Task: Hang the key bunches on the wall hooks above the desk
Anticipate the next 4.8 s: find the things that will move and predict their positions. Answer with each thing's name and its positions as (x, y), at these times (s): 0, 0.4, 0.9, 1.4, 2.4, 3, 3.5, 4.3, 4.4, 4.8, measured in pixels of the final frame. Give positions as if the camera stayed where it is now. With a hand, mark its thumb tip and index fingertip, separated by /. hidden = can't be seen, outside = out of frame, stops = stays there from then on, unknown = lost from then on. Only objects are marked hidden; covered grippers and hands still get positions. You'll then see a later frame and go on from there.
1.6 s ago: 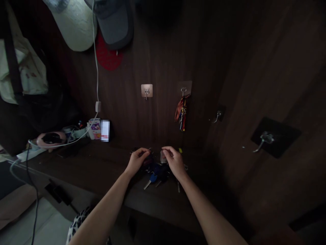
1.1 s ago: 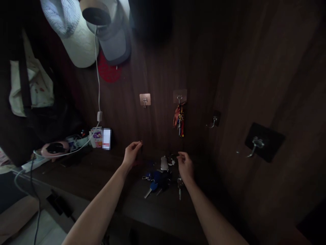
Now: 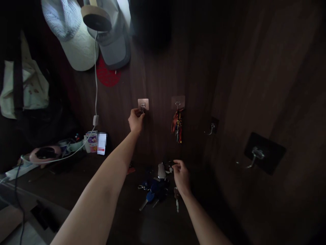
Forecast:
left hand: (144, 114)/(140, 110) (144, 117)/(141, 113) (133, 140)/(131, 138) (124, 159)/(124, 157) (148, 175)/(151, 172) (142, 169)/(141, 169) (145, 172)/(144, 172) (147, 174)/(146, 175) (148, 175)/(147, 175) (149, 177)/(149, 175)
right hand: (176, 166)/(173, 162) (176, 165)/(173, 162) (175, 166)/(172, 162) (175, 166)/(172, 162) (174, 167)/(171, 164) (167, 169)/(162, 167) (150, 181)/(149, 178) (152, 177)/(150, 175) (152, 176)/(150, 176) (155, 174)/(153, 176)

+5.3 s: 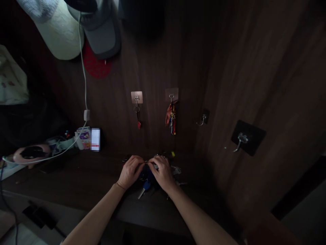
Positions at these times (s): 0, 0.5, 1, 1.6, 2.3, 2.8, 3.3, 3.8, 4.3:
key ring with dark blue fob: (146, 165) (148, 165) (142, 148) (135, 111) (138, 113) stops
left hand: (143, 165)/(145, 165) (147, 163)/(148, 167) (142, 144)/(143, 147) (132, 107)/(133, 109) (135, 111)/(134, 113) (130, 131)/(129, 131) (124, 152)/(123, 150) (128, 162)/(126, 160) (124, 159)/(124, 157)
right hand: (150, 163)/(148, 165) (151, 161)/(148, 163) (160, 158)/(158, 159) (165, 161)/(161, 162) stops

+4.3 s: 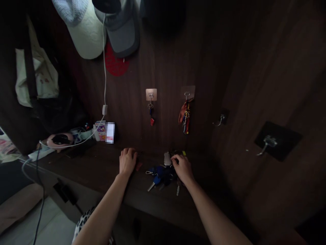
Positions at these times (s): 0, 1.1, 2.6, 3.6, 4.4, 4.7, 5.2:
key with reddish-brown tag: (139, 165) (148, 156) (153, 156) (146, 117) (148, 119) (151, 125) (151, 125)
left hand: (136, 153)/(136, 151) (148, 155)/(148, 156) (149, 157)/(150, 155) (146, 112)/(146, 111) (149, 109)/(148, 108) (146, 116)/(146, 115) (149, 147)/(149, 145)
right hand: (174, 159)/(171, 160) (160, 158)/(157, 159) (160, 152)/(158, 157) (185, 155)/(182, 157) stops

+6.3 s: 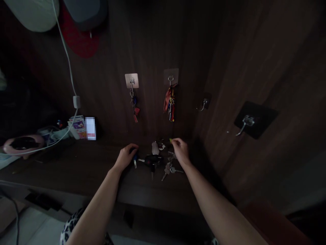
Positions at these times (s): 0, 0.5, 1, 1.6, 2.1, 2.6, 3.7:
blue fob with metal clasp: (134, 157) (133, 156) (128, 159) (128, 159) (128, 159) (128, 157) (125, 132)
blue-headed key: (133, 151) (132, 151) (124, 151) stops
left hand: (136, 149)/(139, 148) (134, 149)/(133, 147) (123, 146)/(126, 142) (111, 148)/(117, 141) (113, 151)/(120, 145) (124, 151)/(128, 147) (127, 126)/(126, 124)

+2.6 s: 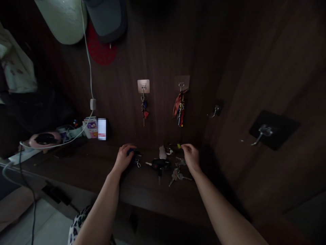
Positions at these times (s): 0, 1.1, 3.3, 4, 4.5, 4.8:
blue fob with metal clasp: (137, 159) (136, 135) (144, 104) stops
left hand: (132, 152)/(136, 149) (138, 129)/(136, 127) unknown
right hand: (182, 145)/(181, 147) (181, 146)/(179, 148) (152, 66)/(151, 75) (163, 89)/(160, 92) (163, 100)/(159, 102) (168, 103)/(165, 106)

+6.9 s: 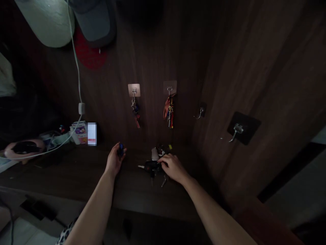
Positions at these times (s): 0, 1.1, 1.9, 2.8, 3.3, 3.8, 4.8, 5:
blue-headed key: (121, 150) (129, 137) (130, 102) (132, 108) stops
black-headed key bunch: (152, 167) (143, 177) (143, 177) (143, 177) (143, 177) (145, 180) (134, 182) (134, 182)
keychain with silver rectangular fob: (155, 154) (155, 154) (155, 154) (155, 154) (155, 154) (155, 154) (148, 157) (144, 156)
left hand: (119, 147)/(120, 143) (130, 137)/(129, 133) (133, 101)/(131, 97) (134, 122)/(129, 116) (143, 165)/(144, 164) (151, 174)/(153, 171) (151, 160)/(150, 153) (145, 157)/(145, 154)
right hand: (163, 163)/(157, 163) (184, 149)/(183, 147) (182, 147)/(181, 148) (182, 148)/(181, 148) (182, 153)/(180, 153) (194, 189)/(185, 178) (192, 185)/(184, 174) (191, 185)/(184, 174)

